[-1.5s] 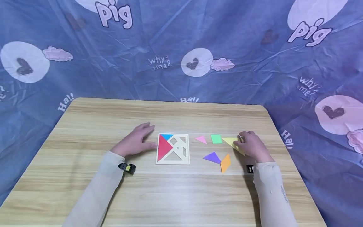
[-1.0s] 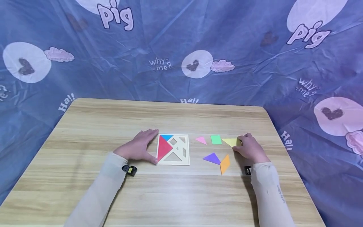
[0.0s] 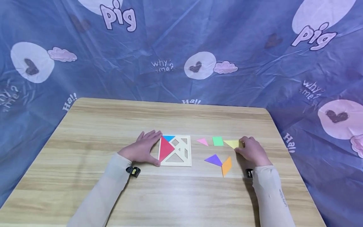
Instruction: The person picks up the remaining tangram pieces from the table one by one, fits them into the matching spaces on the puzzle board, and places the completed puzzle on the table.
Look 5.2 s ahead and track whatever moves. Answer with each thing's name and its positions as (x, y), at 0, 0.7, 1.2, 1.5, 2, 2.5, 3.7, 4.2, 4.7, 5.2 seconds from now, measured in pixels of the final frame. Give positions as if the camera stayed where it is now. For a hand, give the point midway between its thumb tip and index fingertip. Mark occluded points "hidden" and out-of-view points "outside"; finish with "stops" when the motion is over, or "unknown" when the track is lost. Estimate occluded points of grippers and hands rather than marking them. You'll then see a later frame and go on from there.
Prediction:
large yellow triangle piece: (234, 144) (238, 139) (233, 132) (227, 130) (222, 127) (211, 132) (203, 139) (194, 145) (183, 151) (180, 154)
right hand: (243, 147) (248, 141) (241, 136) (236, 132) (231, 127) (220, 132) (209, 136) (201, 141) (190, 147) (186, 150)

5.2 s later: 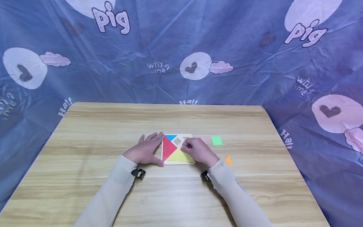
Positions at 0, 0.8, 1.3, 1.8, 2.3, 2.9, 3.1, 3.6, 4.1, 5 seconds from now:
orange parallelogram piece: (228, 161) (228, 161) (228, 161) (228, 161) (228, 161) (228, 161) (228, 161) (228, 161) (227, 163) (217, 150)
purple triangle piece: (214, 160) (214, 160) (214, 160) (214, 160) (214, 160) (214, 160) (214, 160) (214, 160) (214, 160) (204, 149)
right hand: (186, 152) (183, 153) (183, 153) (183, 154) (183, 152) (187, 149) (201, 141) (218, 140) (228, 158) (220, 150)

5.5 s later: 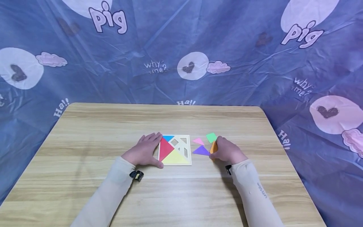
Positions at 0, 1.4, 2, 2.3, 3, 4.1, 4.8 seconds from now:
orange parallelogram piece: (214, 149) (208, 147) (208, 146) (208, 146) (208, 145) (208, 146) (198, 136)
right hand: (217, 153) (214, 148) (212, 147) (212, 147) (213, 146) (213, 145) (205, 138)

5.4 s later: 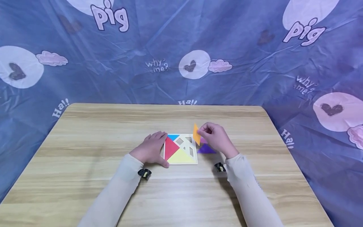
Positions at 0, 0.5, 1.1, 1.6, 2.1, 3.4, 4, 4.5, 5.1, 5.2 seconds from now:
orange parallelogram piece: (197, 134) (192, 147) (191, 152) stops
right hand: (203, 133) (198, 146) (197, 150) (196, 151) (194, 152) (198, 151) (214, 133) (216, 134) stops

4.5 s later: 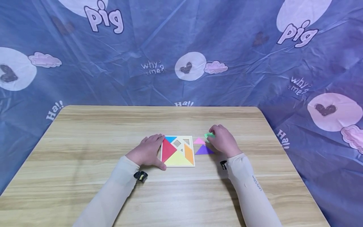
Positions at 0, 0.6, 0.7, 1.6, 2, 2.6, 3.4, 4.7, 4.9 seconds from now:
green square piece: (209, 136) (210, 138) (210, 139) (208, 139) (208, 138) (209, 139) (212, 139) (204, 131) (202, 132)

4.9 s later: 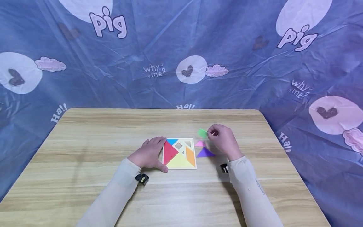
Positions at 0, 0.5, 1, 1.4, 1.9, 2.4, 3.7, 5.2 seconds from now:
green square piece: (202, 133) (201, 134) (201, 134) (197, 133) (186, 138) (180, 145) stops
right hand: (213, 135) (211, 132) (210, 135) (206, 135) (194, 138) (185, 143) (187, 151) (185, 148)

